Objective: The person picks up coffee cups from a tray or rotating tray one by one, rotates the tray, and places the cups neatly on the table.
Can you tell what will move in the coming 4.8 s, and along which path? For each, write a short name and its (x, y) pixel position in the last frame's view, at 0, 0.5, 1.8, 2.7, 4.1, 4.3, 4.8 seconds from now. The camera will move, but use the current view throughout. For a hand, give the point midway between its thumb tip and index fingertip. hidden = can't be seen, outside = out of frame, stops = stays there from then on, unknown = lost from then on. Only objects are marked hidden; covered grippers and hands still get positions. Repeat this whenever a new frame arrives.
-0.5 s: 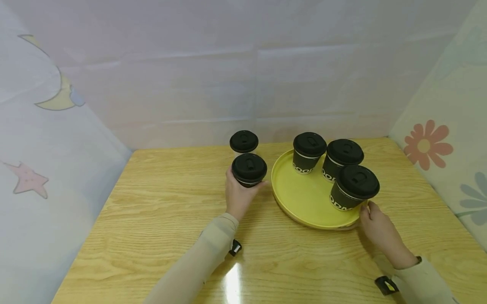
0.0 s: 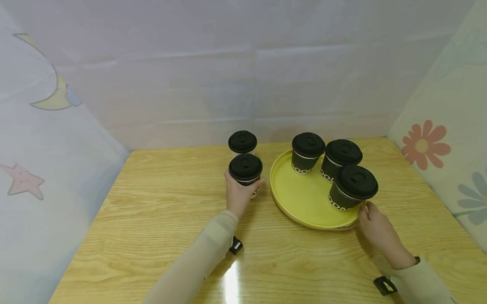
left hand: (253, 171) (252, 170) (250, 173) (249, 189) unknown

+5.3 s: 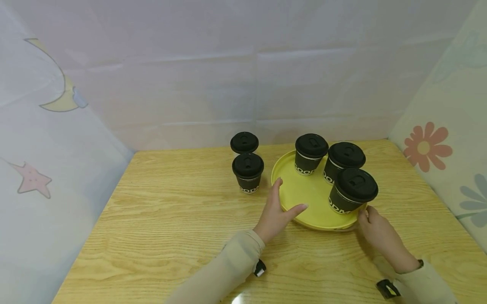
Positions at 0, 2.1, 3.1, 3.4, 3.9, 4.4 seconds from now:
black lidded coffee cup: (352, 191) (351, 193) (346, 196) (346, 197) (341, 198) (339, 199)
black lidded coffee cup: (343, 161) (345, 161) (350, 164) (351, 165) (354, 169) (355, 170)
black lidded coffee cup: (310, 155) (311, 154) (317, 154) (319, 154) (324, 154) (325, 155)

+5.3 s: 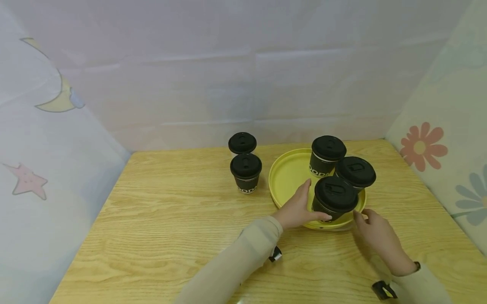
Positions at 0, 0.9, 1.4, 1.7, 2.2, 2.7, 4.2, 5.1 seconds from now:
black lidded coffee cup: (333, 199) (333, 199) (334, 199) (334, 199) (335, 198) (315, 191) (260, 190) (248, 195)
left hand: (326, 196) (334, 197) (339, 199) (341, 198) (346, 202) (332, 195) (268, 188) (257, 192)

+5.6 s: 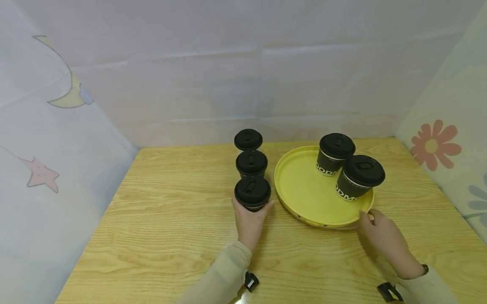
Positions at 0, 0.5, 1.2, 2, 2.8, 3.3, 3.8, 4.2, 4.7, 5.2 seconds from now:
left hand: (260, 192) (259, 200) (261, 201) (262, 201) (260, 196) (260, 196) (260, 196) (252, 200) (240, 192) (261, 177)

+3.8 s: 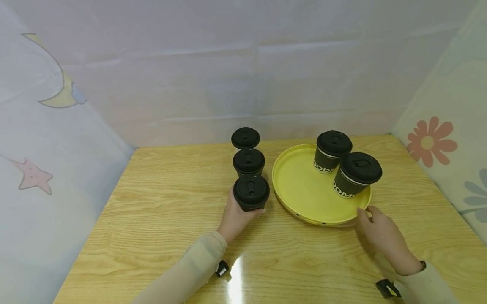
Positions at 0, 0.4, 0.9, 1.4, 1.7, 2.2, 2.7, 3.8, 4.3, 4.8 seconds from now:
left hand: (258, 195) (249, 199) (237, 191) (259, 177) (277, 174) (291, 176) (302, 181) (310, 183) unknown
right hand: (370, 208) (370, 209) (370, 209) (374, 204) (375, 202) (378, 198) (373, 202) (386, 194) (379, 195) (373, 202)

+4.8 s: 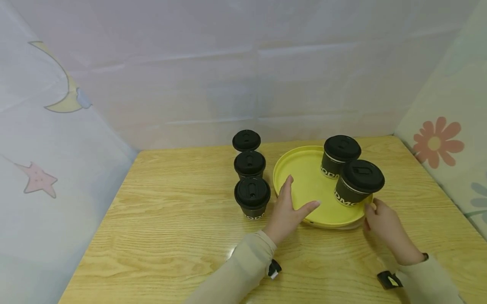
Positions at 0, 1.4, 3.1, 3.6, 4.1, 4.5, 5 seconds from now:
black lidded coffee cup: (358, 183) hidden (346, 196) (339, 197) (330, 197) (325, 196) (320, 195)
black lidded coffee cup: (339, 155) hidden (356, 167) (359, 172) (359, 180) (358, 184) (356, 188)

